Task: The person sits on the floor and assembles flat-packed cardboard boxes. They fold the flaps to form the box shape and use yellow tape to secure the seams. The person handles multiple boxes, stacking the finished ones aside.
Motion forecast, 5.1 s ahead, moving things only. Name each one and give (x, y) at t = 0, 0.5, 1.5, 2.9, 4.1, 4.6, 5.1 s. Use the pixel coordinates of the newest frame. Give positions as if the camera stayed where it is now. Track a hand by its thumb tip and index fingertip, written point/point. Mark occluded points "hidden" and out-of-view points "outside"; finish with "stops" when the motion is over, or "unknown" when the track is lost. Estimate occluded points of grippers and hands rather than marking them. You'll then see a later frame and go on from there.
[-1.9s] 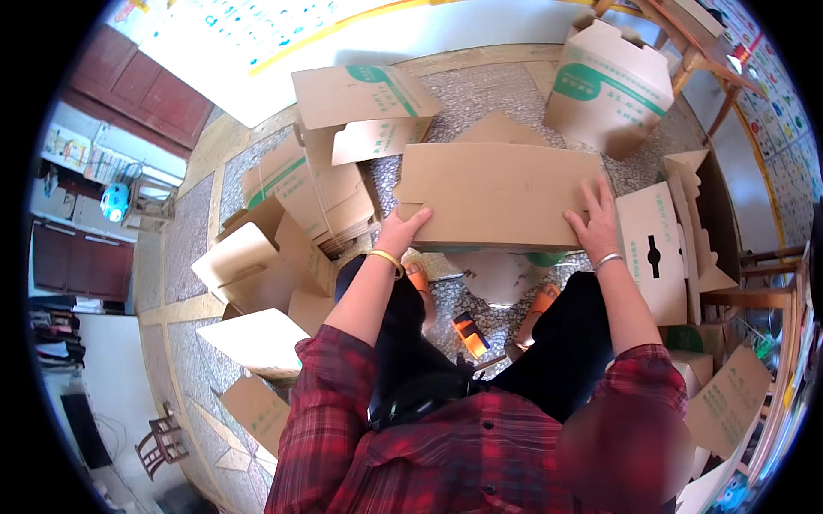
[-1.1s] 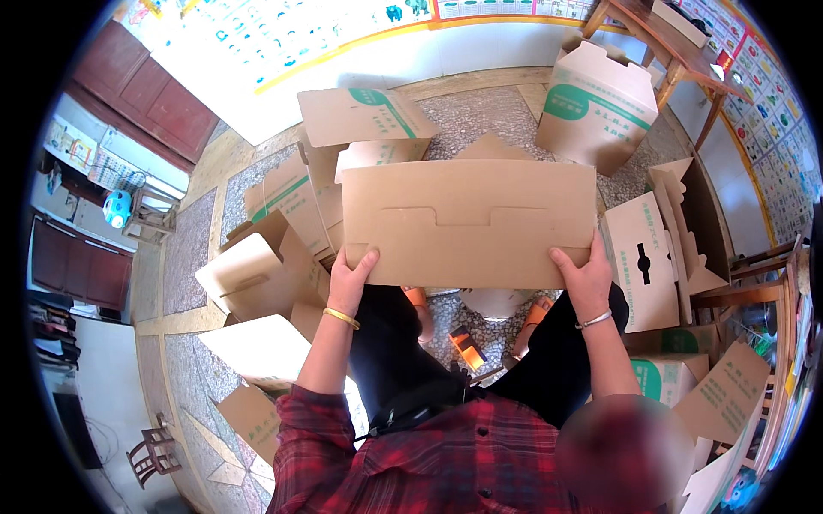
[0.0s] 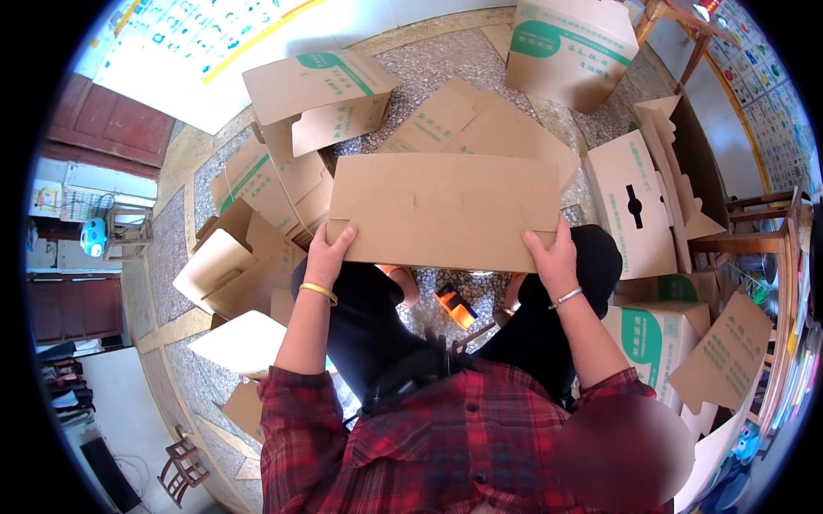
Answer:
assembled brown cardboard box with green print: (445, 212) (443, 215) (430, 233) (434, 235) (439, 222) (429, 188) (436, 177)
left hand: (353, 228)/(341, 220) (429, 281)/(416, 231) (408, 270)/(380, 226) outside (446, 249)/(428, 198) (403, 204)/(388, 161) (394, 185)/(383, 147)
right hand: (526, 235)/(551, 208) (528, 231)/(552, 208) (478, 306)/(467, 255) (473, 308)/(467, 263) (468, 296)/(463, 247) (550, 240)/(547, 224) (514, 280)/(506, 261)

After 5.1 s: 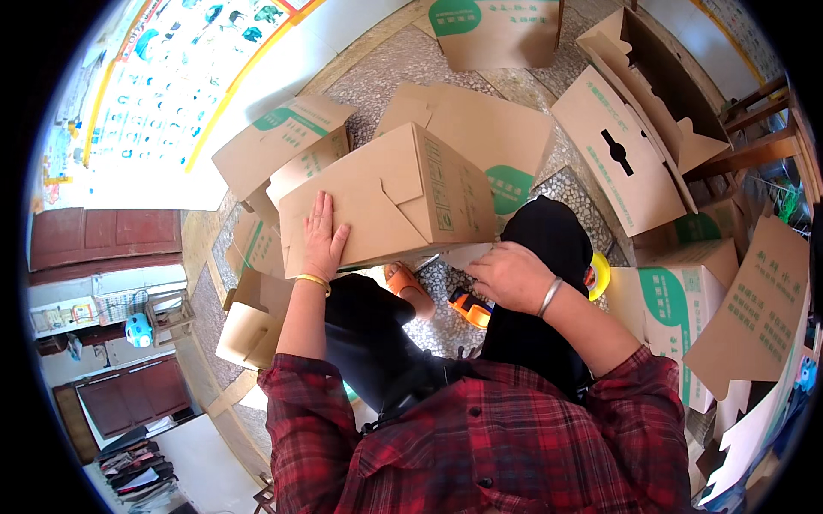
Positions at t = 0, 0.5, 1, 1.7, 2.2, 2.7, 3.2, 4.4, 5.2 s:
assembled brown cardboard box with green print: (386, 202) (413, 202) (416, 211) (401, 235) (397, 270) (377, 278) (360, 274) (398, 255) (411, 258)
yellow tape roll: (595, 275) (595, 275) (583, 279) (593, 262) (616, 236) (566, 187) (405, 297) (498, 246) (603, 295)
left hand: (348, 226)/(328, 194) (386, 216)/(365, 180) (386, 235)/(369, 196) (402, 257)/(378, 216) (420, 285)/(392, 247) (396, 291)/(368, 252) (386, 289)/(362, 252) (348, 286)/(298, 262) (329, 284)/(297, 259)
right hand: (483, 284)/(470, 267) (621, 250)/(614, 245) (587, 292)/(599, 292) (583, 271)/(594, 272) (617, 240)/(635, 230) (634, 162)/(641, 133) (486, 227)/(447, 232) (572, 215)/(563, 196) (593, 288)/(605, 278)

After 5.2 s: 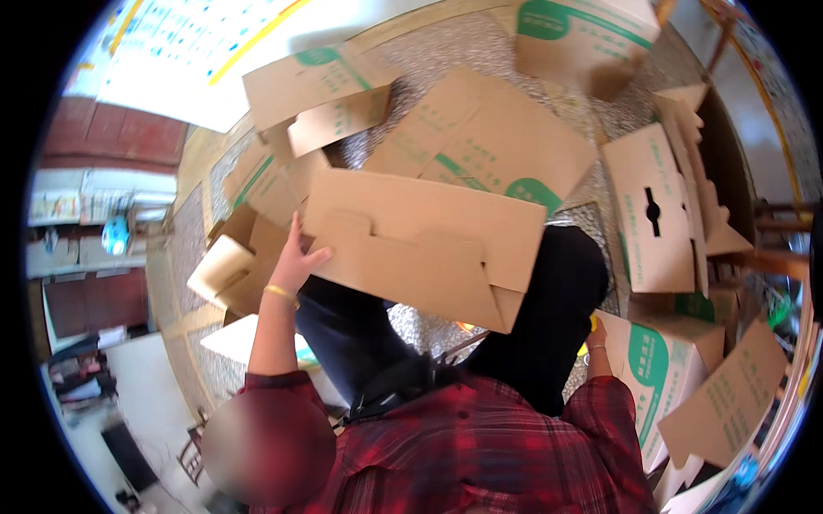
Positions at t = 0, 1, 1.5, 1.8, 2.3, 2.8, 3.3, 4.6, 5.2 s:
assembled brown cardboard box with green print: (422, 247) (421, 231) (335, 225) (181, 317) (193, 384) (217, 358) (242, 338) (232, 378) (238, 378)
left hand: (332, 252)/(302, 217) (352, 245)/(332, 236) (282, 256)/(263, 240) (197, 342)/(176, 322) (237, 414)/(222, 409) (269, 397)/(270, 388) (267, 419)/(268, 397) (291, 388)/(247, 396) (275, 379)/(241, 384)
right hand: (580, 320)/(594, 314) (565, 186)/(566, 166) (473, 160)/(509, 100) (195, 334)/(142, 282) (224, 405)/(208, 410) (271, 391)/(261, 397) (235, 371)/(213, 370) (469, 189)/(467, 184) (473, 209)/(470, 205)

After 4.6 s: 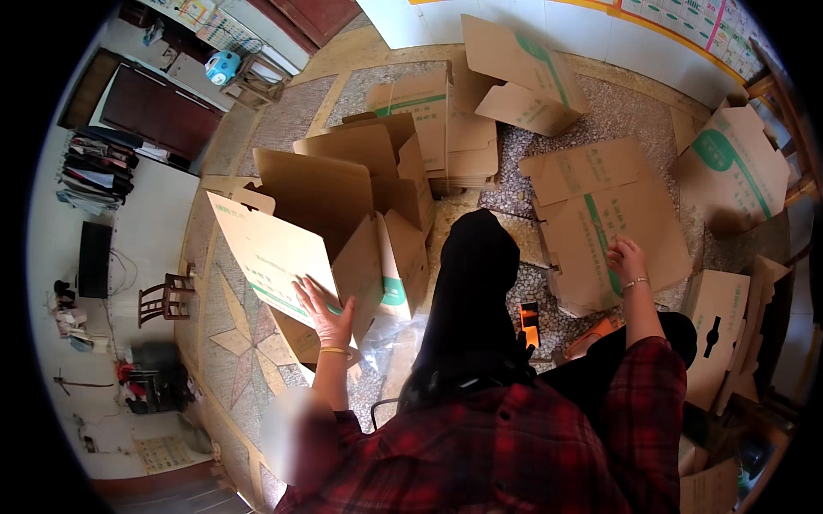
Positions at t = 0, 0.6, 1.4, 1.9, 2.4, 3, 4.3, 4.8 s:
flat-pack brown cardboard box with green print: (604, 221) (604, 221) (604, 221) (616, 217) (630, 197) (622, 201) (602, 196) (606, 190)
left hand: (355, 299)/(303, 278) (339, 281)/(302, 262) (407, 240)/(365, 194) (487, 223)/(495, 215) (495, 218)/(504, 214) (534, 167)/(556, 172) (598, 207)/(600, 205) (609, 191)/(601, 193)
right hand: (618, 242)/(615, 237) (605, 257)/(601, 253) (583, 294)/(582, 297) (590, 301)/(589, 302) (609, 255)/(604, 254) (669, 303)/(660, 281) (588, 294)/(598, 256) (601, 296)/(612, 261)

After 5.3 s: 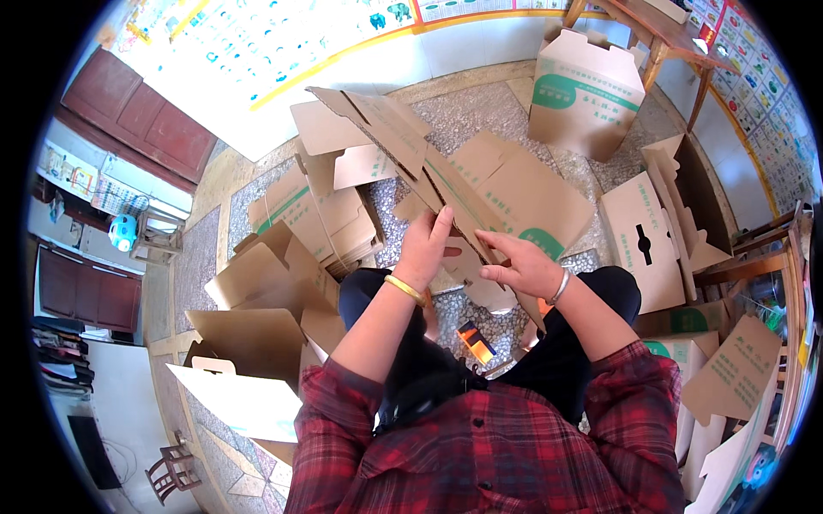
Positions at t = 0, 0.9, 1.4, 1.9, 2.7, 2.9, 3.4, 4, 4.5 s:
flat-pack brown cardboard box with green print: (437, 199) (484, 192) (475, 220) (484, 218) (483, 217) (482, 213) (489, 215) (490, 204) (492, 205)
left hand: (449, 207)/(452, 209) (465, 263)/(466, 267) (488, 273)/(500, 295) (508, 259)/(517, 281) (352, 232)/(357, 227) (359, 221)/(378, 213) (372, 197)/(383, 209) (373, 189)/(383, 210) (383, 202)/(386, 218)
right hand: (482, 276)/(482, 232) (530, 137)/(543, 141) (492, 167)/(503, 164) (493, 184)/(490, 176) (496, 223)/(475, 179) (494, 227)/(474, 179) (488, 215)/(474, 174) (549, 211)/(559, 214) (552, 223)/(565, 222)

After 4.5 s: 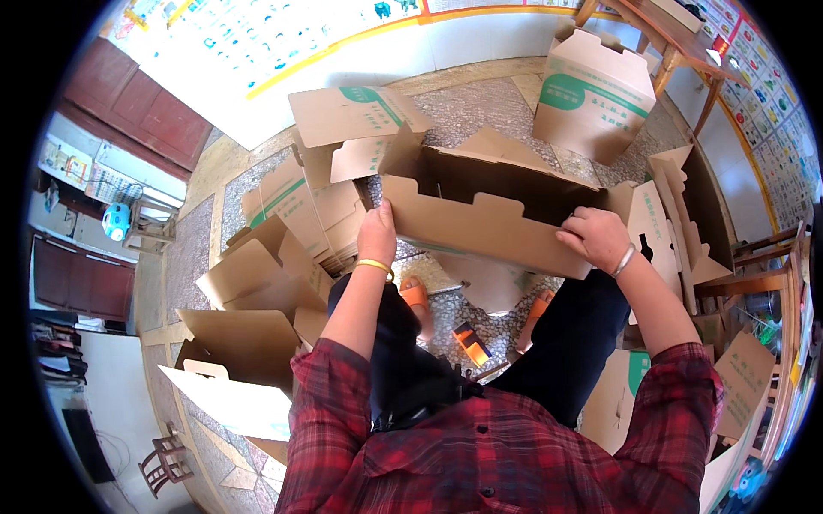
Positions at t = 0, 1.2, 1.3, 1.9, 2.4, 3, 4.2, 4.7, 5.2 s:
flat-pack brown cardboard box with green print: (499, 208) (508, 238) (509, 240) (526, 253) (528, 228) (518, 211) (524, 207) (512, 220) hidden
left hand: (388, 201)/(389, 217) (437, 253)/(423, 196) (438, 256)/(423, 196) (462, 228)/(473, 212) (464, 207)/(515, 197) (456, 192)/(503, 185) (468, 171)/(475, 138) (394, 208)/(411, 203) (391, 214)/(396, 194)
right hand: (563, 234)/(575, 233) (568, 276)/(567, 267) (569, 287)/(569, 279) (576, 283)/(577, 276) (567, 278)/(580, 278) (624, 253)/(621, 239) (582, 240)/(580, 211) (589, 247)/(585, 217) unknown

